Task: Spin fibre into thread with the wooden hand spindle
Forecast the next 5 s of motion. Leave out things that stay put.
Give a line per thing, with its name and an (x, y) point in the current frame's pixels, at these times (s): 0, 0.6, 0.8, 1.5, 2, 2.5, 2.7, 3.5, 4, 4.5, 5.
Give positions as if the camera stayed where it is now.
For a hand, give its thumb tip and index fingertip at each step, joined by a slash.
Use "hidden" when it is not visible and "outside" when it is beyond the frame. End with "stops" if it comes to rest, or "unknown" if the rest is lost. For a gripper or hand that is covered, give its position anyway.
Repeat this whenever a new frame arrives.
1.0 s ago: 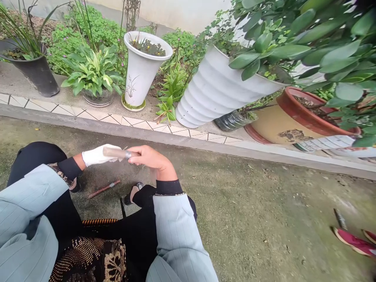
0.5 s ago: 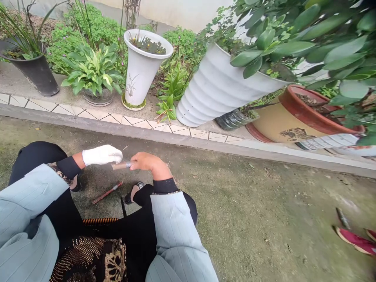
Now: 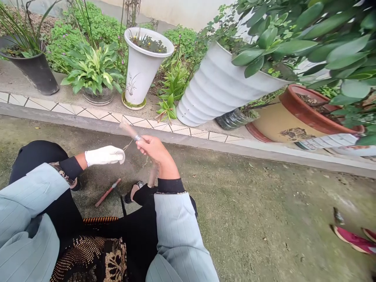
pale wooden winding stick with thread: (139, 140) (127, 169) (139, 144) (133, 153) (134, 148) (135, 149) (138, 141) (137, 136) (113, 180) (121, 155) (130, 148)
reddish wooden hand spindle: (109, 192) (110, 194) (111, 194) (116, 194) (119, 193) (118, 192) (118, 190) (116, 190) (114, 195) (115, 194) (112, 194)
left hand: (125, 158)/(121, 164) (121, 160)/(115, 163) (123, 152)/(121, 158) (122, 153)/(119, 158) (122, 163)/(118, 168) (123, 153)/(120, 158) (125, 162)/(120, 167) (119, 156)/(120, 164) (106, 158)/(105, 159) (109, 176)/(107, 180) (110, 168)/(111, 173)
right hand: (136, 143)/(137, 145) (130, 174)/(131, 175) (135, 150)/(132, 148) (131, 160)/(127, 157) (133, 153)/(135, 154) (132, 154)/(131, 154) (136, 145)/(138, 147) (134, 138)/(136, 141) (118, 185)/(117, 184) (121, 160)/(123, 157) (128, 153)/(125, 147)

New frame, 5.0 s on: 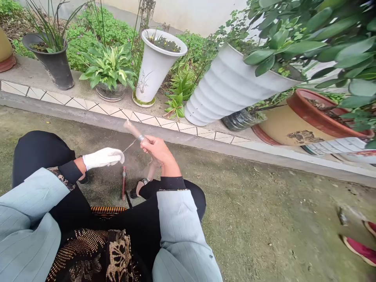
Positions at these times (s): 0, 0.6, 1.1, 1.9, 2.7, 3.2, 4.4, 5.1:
pale wooden winding stick with thread: (142, 139) (122, 173) (137, 138) (132, 142) (134, 139) (120, 158) (125, 151) (125, 152)
reddish wooden hand spindle: (123, 183) (125, 185) (124, 182) (124, 181) (125, 178) (128, 179) (129, 174) (127, 172)
left hand: (123, 158)/(122, 164) (119, 156)/(117, 160) (124, 163)/(122, 167) (122, 164)/(120, 168) (124, 157)/(123, 162) (116, 154)/(114, 156) (123, 133)/(121, 136) (119, 146)/(115, 149)
right hand: (141, 144)/(137, 139) (128, 178)/(124, 178) (134, 142)/(134, 138) (130, 147)/(131, 143) (132, 143)/(131, 139) (125, 162)/(121, 159) (130, 156)/(126, 155) (128, 156)/(129, 155)

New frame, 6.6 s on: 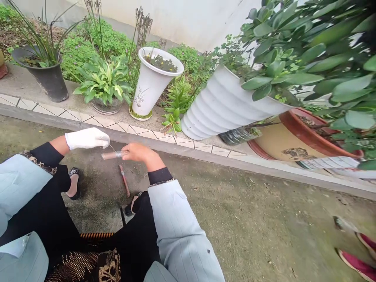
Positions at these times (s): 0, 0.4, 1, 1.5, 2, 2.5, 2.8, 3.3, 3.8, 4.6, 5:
pale wooden winding stick with thread: (120, 154) (139, 131) (133, 134) (121, 164) (134, 145) (144, 135) (132, 152) (138, 140) (130, 157) (135, 152) (142, 142)
reddish wooden hand spindle: (125, 180) (126, 176) (127, 177) (129, 178) (130, 171) (133, 166) (134, 165) (134, 164) (133, 162) (132, 159) (134, 158)
left hand: (108, 145)/(104, 149) (119, 158)/(117, 165) (120, 151)/(118, 158) (116, 157)/(111, 159) (121, 165)/(118, 171) (121, 149)/(121, 157) (120, 169)/(119, 174) (122, 156)/(120, 162) (117, 160)/(113, 164) (123, 164)/(119, 170) (124, 151)/(121, 158)
right hand: (123, 159)/(124, 159) (135, 136)/(135, 136) (131, 138)/(131, 143) (125, 169)/(127, 169) (134, 149)/(136, 149) (141, 139)/(141, 143) (134, 159)/(135, 159) (137, 143)/(137, 146) (132, 161)/(134, 162) (135, 157)/(138, 156) (137, 146)/(136, 147)

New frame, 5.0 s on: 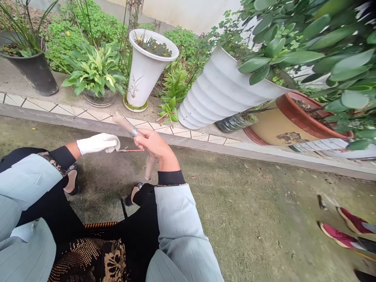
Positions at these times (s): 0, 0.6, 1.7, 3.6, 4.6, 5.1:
pale wooden winding stick with thread: (136, 134) (123, 162) (125, 154) (131, 137) (123, 159) (133, 130)
reddish wooden hand spindle: (130, 150) (125, 148) (123, 147) (120, 140) hidden hidden
right hand: (132, 139)/(131, 139) (127, 168)/(127, 167) (128, 162)/(124, 159) (131, 143)/(132, 142) (129, 164)/(127, 164) (131, 137)/(128, 134)

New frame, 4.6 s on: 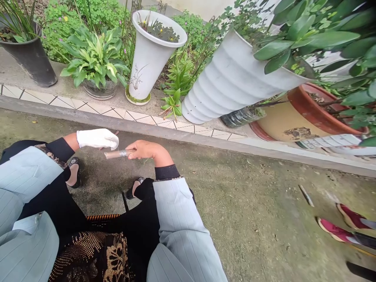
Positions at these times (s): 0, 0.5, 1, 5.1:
pale wooden winding stick with thread: (125, 154) (136, 123) (125, 150) (144, 122)
reddish wooden hand spindle: hidden hidden (102, 146) (95, 159)
right hand: (131, 158)/(129, 159) (134, 130)/(130, 128) (130, 159)/(121, 154) (137, 130)/(139, 133)

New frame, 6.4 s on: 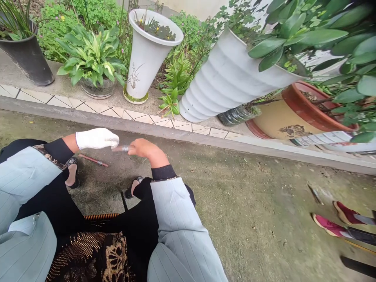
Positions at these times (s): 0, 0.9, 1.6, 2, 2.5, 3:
pale wooden winding stick with thread: (127, 149) (122, 147) (139, 130) (113, 163) (140, 129) (115, 145)
reddish wooden hand spindle: (94, 161) (94, 164) (96, 167) (96, 171) (96, 171) (93, 174)
left hand: (117, 145)/(112, 149) (115, 138)/(110, 142) (119, 151)/(114, 156) (112, 135)/(108, 139) (118, 149)/(114, 154) (108, 141)/(105, 146)
right hand: (128, 154)/(131, 154) (124, 153)/(127, 152) (138, 134)/(141, 135) (118, 168)/(119, 168) (138, 134)/(140, 135) (114, 154)/(114, 150)

